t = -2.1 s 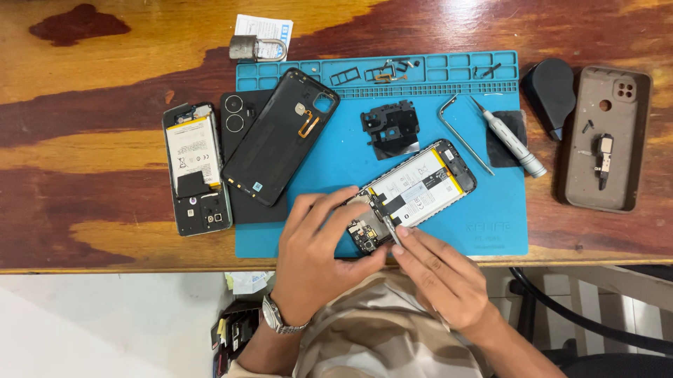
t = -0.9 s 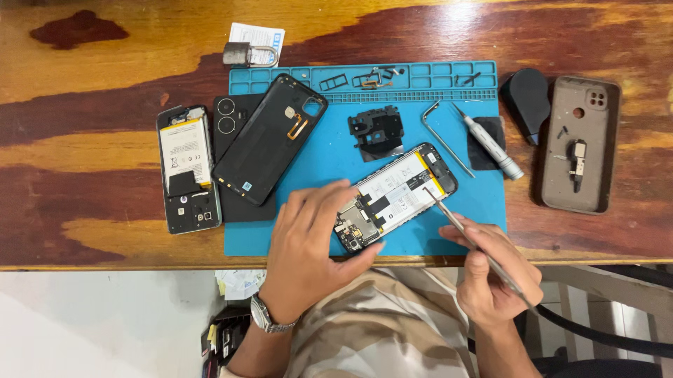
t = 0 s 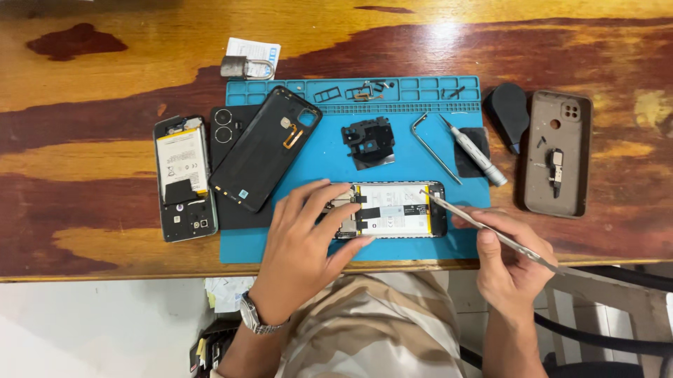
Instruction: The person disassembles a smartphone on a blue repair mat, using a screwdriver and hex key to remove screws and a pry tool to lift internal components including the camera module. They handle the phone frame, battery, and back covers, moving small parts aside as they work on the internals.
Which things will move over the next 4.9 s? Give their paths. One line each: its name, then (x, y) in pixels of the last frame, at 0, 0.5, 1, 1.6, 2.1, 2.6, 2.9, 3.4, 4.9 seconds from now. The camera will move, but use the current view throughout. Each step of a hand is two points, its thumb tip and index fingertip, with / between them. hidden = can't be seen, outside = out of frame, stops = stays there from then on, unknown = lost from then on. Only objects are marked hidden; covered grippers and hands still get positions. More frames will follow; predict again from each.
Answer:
thin metal pry tool: (494, 233) (512, 254) (527, 247) (478, 246) (459, 270) (452, 276) (442, 272) (555, 287) (433, 205)
left hand: (366, 242)/(354, 209) (379, 217)/(376, 204) (407, 248)/(401, 204) (437, 324)/(437, 288) (401, 265)/(381, 210) (390, 261)/(380, 213) (389, 262)/(379, 216) (388, 257)/(350, 199) (372, 245)/(306, 168)
right hand: (482, 226)/(480, 213) (505, 245)/(492, 234) (502, 234)/(506, 222) (471, 242)/(463, 230) (439, 260)/(446, 248) (428, 261)/(437, 252) (428, 268)/(429, 245) (576, 304)/(555, 273) (400, 259)/(433, 199)

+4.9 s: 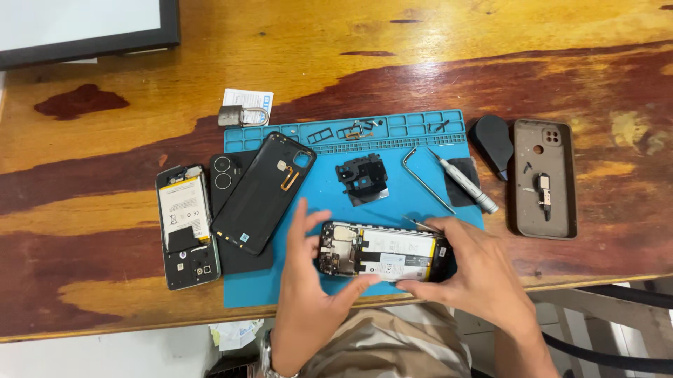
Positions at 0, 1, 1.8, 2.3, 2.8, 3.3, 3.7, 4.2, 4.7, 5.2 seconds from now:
opened phone frame with white battery and exposed circuit board: (386, 252) (325, 261) (325, 266) (346, 270) (349, 267) (348, 266) (347, 257) (341, 260) (341, 253) (340, 261)
thin metal pry tool: (431, 229) hidden (409, 265) (428, 272) (436, 276) (477, 280) (519, 284) (502, 308) (446, 322) (443, 328)
left hand: (375, 275)/(304, 204) (346, 260)/(301, 226) (349, 265)/(307, 233) (356, 267)/(346, 224) (356, 260)/(349, 219) (289, 270)/(340, 216) (270, 270)/(336, 209) (355, 258)/(324, 212) (361, 254)/(333, 214) (361, 261)/(332, 222)
right hand: (403, 285)/(431, 223) (406, 277)/(375, 241) (395, 261)/(393, 225) (396, 283)/(409, 280) (401, 282)/(412, 279) (439, 242)/(439, 232) (502, 253)/(472, 232) (451, 284)/(456, 255) (402, 272)/(406, 265) (407, 273)/(403, 262)

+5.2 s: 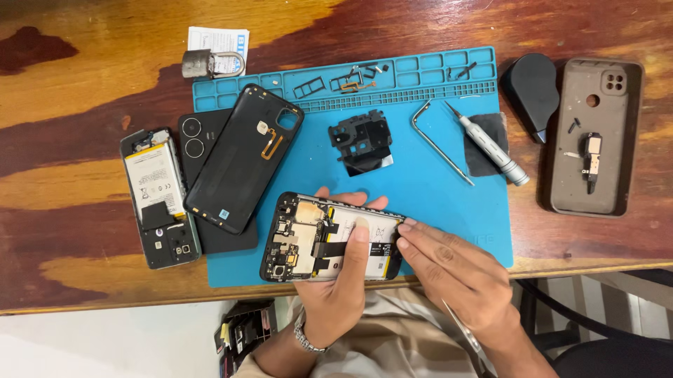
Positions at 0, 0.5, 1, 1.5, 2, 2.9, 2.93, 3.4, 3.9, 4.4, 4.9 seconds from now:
opened phone frame with white battery and exposed circuit board: (334, 240) (334, 243) (332, 243) (334, 246) (338, 250) (339, 248) (339, 248) (344, 237) (350, 229) (353, 223) (365, 208)
thin metal pry tool: (448, 307) (440, 316) (435, 318) (427, 319) (421, 323) (417, 322) (417, 323) (468, 308) (473, 313) (444, 300) (477, 299)
left hand: (362, 233)/(330, 189) (363, 235)/(333, 193) (360, 234)/(352, 207) (364, 234)/(354, 207) (370, 240)/(369, 218) (369, 237)/(369, 215) (370, 237)/(368, 214) (369, 234)/(351, 196) (375, 227)/(356, 188) (374, 236)/(351, 180) (396, 236)/(365, 173)
right hand: (412, 246)/(408, 235) (413, 248)/(404, 235) (410, 247)/(404, 235) (418, 253)/(404, 235) (415, 251)/(403, 235) (412, 249)/(403, 231) (411, 247)/(402, 229) (433, 221)/(421, 206) (422, 256)/(415, 232) (419, 247)/(413, 225) (426, 238)/(423, 218)

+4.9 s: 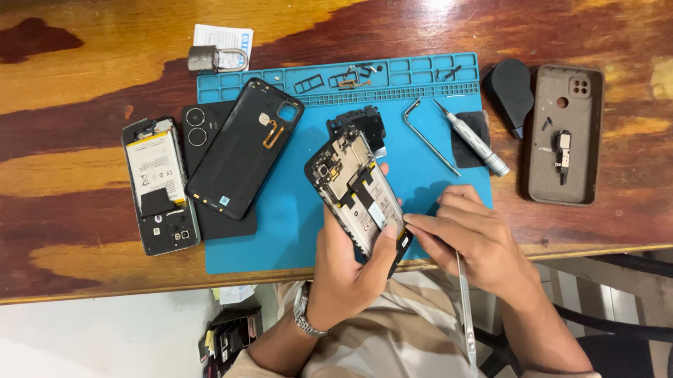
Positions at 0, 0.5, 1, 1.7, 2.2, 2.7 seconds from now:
thin metal pry tool: (464, 289) (436, 286) (433, 285) (431, 291) (419, 279) (450, 284)

